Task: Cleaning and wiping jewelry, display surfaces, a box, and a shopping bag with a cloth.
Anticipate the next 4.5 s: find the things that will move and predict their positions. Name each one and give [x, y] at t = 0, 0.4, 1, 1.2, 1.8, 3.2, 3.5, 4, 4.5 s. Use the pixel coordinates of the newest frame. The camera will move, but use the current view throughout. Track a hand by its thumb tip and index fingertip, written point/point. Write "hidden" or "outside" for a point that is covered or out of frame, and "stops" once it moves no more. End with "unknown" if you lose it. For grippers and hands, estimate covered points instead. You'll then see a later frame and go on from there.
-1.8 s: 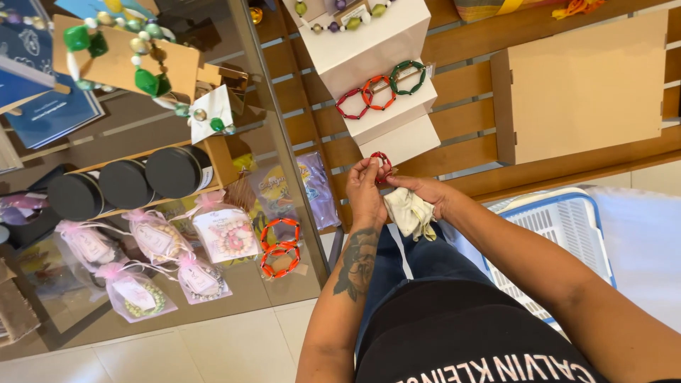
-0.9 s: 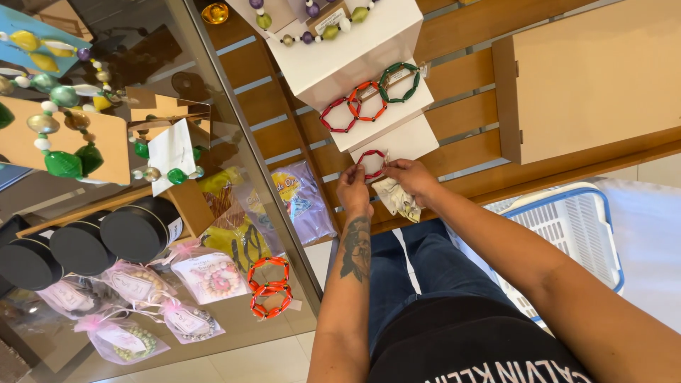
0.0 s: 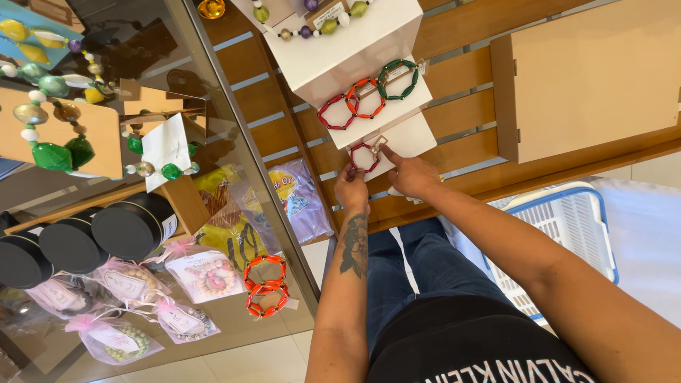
cream wiping cloth: [402, 194] [392, 190] [369, 224] [340, 254] [299, 304] [266, 345] [297, 368] [327, 321] [363, 323]
orange bead bracelet: [267, 299] [267, 299] [267, 299] [267, 299] [268, 295] [273, 245] [283, 271] [276, 278] [305, 264]
left hand: [362, 169]/[352, 164] [358, 169]/[340, 166] [340, 231]/[335, 212] [288, 285]/[286, 263] [248, 328]/[243, 319] [175, 340]/[208, 261] [223, 311]/[222, 263] [227, 310]/[220, 267] [295, 283]/[285, 262]
right hand: [392, 172]/[385, 149] [385, 169]/[387, 144] [356, 204]/[353, 182] [328, 246]/[323, 225] [287, 299]/[278, 269] [298, 357]/[253, 377] [319, 361]/[279, 370] [333, 317]/[300, 318] [320, 319]/[307, 307]

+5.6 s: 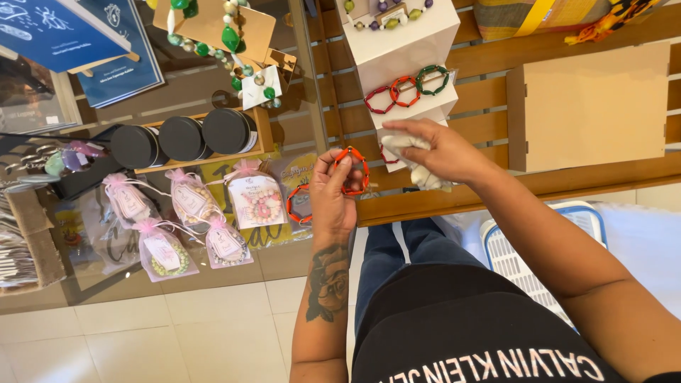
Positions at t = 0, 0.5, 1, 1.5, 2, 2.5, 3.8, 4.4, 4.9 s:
cream wiping cloth: [413, 160] [438, 192] [497, 149] [487, 143] [502, 138] [493, 139] [401, 153] [374, 184] [385, 151]
orange bead bracelet: [350, 172] [395, 156] [422, 144] [423, 135] [422, 135] [418, 132] [412, 137] stops
orange bead bracelet: [300, 204] [300, 204] [300, 204] [300, 204] [300, 204] [300, 204] [300, 204] [313, 187] [360, 182]
left hand: [347, 160]/[338, 153] [396, 149]/[386, 141] [412, 144]/[408, 141] [411, 140]/[404, 139] [411, 139]/[406, 138] [408, 140]/[402, 137] [399, 153]/[398, 139] [322, 190]/[312, 176] [358, 190]/[330, 155]
right hand: [404, 151]/[385, 124] [413, 180]/[409, 171] [443, 144]/[441, 139] [445, 131]/[442, 133] [464, 125]/[454, 120] [461, 129]/[444, 121] [395, 149]/[394, 135] [372, 171]/[367, 153] [400, 157]/[376, 141]

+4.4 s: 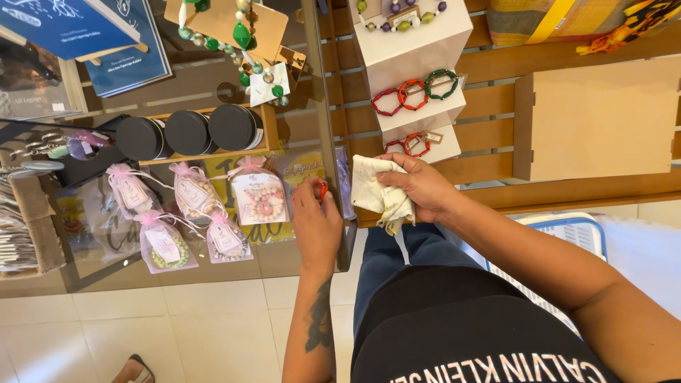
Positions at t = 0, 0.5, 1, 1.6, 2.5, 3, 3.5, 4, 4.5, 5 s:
cream wiping cloth: [380, 190] [392, 161] [387, 168] [401, 177] [405, 198] [416, 183] [423, 165] [432, 188] [424, 165] [419, 173]
orange bead bracelet: [319, 189] [366, 187] [369, 192] [375, 190] [356, 166] [368, 172] [391, 183] [393, 187] [397, 183] [389, 186]
left hand: [328, 194]/[320, 180] [364, 196]/[338, 160] [346, 178]/[342, 158] [365, 177]/[363, 161] [308, 164]/[333, 143] [320, 163]/[338, 139] [389, 181]/[384, 156] [388, 182]/[388, 169] [401, 189]/[405, 189] [394, 187]/[401, 181]
right hand: [379, 179]/[374, 160] [407, 167]/[385, 151] [405, 175]/[381, 161] [408, 171]/[383, 162] [401, 195]/[385, 175] [418, 186]/[404, 169] [420, 162]/[409, 141] [409, 191]/[398, 176] [427, 176]/[406, 147] [423, 178]/[403, 162]

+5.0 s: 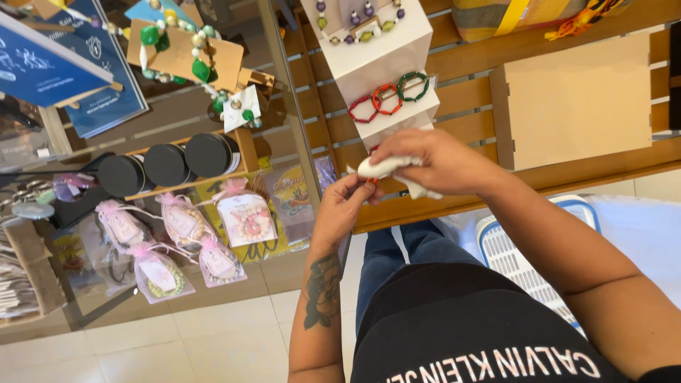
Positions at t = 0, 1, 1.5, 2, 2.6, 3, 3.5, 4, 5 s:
cream wiping cloth: [392, 170] [386, 164] [396, 153] [389, 185] [403, 208] [399, 131] [384, 173] [373, 187] [398, 130]
orange bead bracelet: [371, 185] [363, 183] [365, 175] [352, 174] [347, 168] [355, 171] [345, 168] [352, 164] [359, 174]
left hand: [373, 186]/[379, 179] [367, 181]/[370, 179] [358, 176]/[363, 180] [328, 164]/[340, 172] [321, 159]/[331, 162] [336, 161]/[342, 161] [333, 162]/[337, 162] [332, 161]/[342, 165] [333, 163]/[345, 168]
right hand: [397, 175]/[375, 162] [392, 168]/[367, 156] [407, 154]/[383, 143] [403, 191]/[382, 184] [407, 202]/[387, 200] [406, 144]/[389, 127] [386, 175]/[365, 156] [373, 189]/[359, 172] [398, 136]/[385, 116]

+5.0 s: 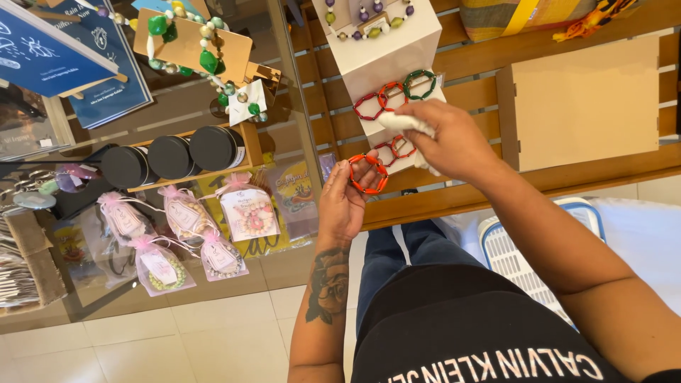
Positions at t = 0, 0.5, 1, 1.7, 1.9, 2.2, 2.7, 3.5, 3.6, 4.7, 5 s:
cream wiping cloth: [409, 131] [398, 193] [454, 193] [439, 192] [445, 187] [450, 180] [454, 168] [449, 160] [450, 160] [435, 160] [435, 162]
orange bead bracelet: [367, 174] [363, 175] [371, 172] [403, 165] [409, 164] [415, 166] [423, 155] [419, 135] stops
left hand: [341, 164]/[353, 168] [340, 163]/[352, 169] [384, 171]/[378, 170] [407, 148]/[408, 150] [413, 147]/[414, 147] [419, 146]/[419, 145] [423, 140]/[418, 136] [415, 131]/[409, 127] [414, 132]/[410, 127] [405, 150]/[408, 138] [404, 153]/[407, 140]
right hand: [408, 137]/[395, 117] [408, 194]/[388, 187] [425, 174]/[416, 172] [432, 176]/[424, 153] [437, 162]/[427, 146] [441, 153]/[435, 149] [445, 139]/[445, 138] [443, 133]/[443, 133] [445, 134]/[444, 133] [427, 142]/[426, 136] [428, 143]/[430, 140]

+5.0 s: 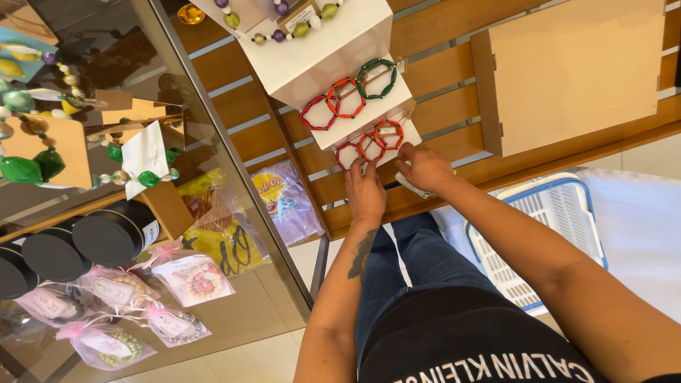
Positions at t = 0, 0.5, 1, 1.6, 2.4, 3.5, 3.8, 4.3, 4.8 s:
cream wiping cloth: [411, 184] [414, 153] [400, 206] [286, 283] [237, 205] [259, 256] [278, 291] [381, 254] [370, 216]
left hand: [375, 177]/[376, 162] [375, 180]/[376, 161] [381, 203]/[383, 173] [248, 315]/[243, 295] [218, 227]/[208, 199] [233, 285]/[227, 256] [264, 316]/[253, 292] [389, 259]/[372, 238] [374, 238]/[365, 216]
right hand: [400, 164]/[403, 157] [419, 165]/[411, 145] [396, 198]/[384, 178] [282, 316]/[251, 316] [252, 236]/[219, 224] [270, 279]/[241, 265] [289, 317]/[261, 310] [394, 251]/[377, 244] [387, 236]/[375, 217]

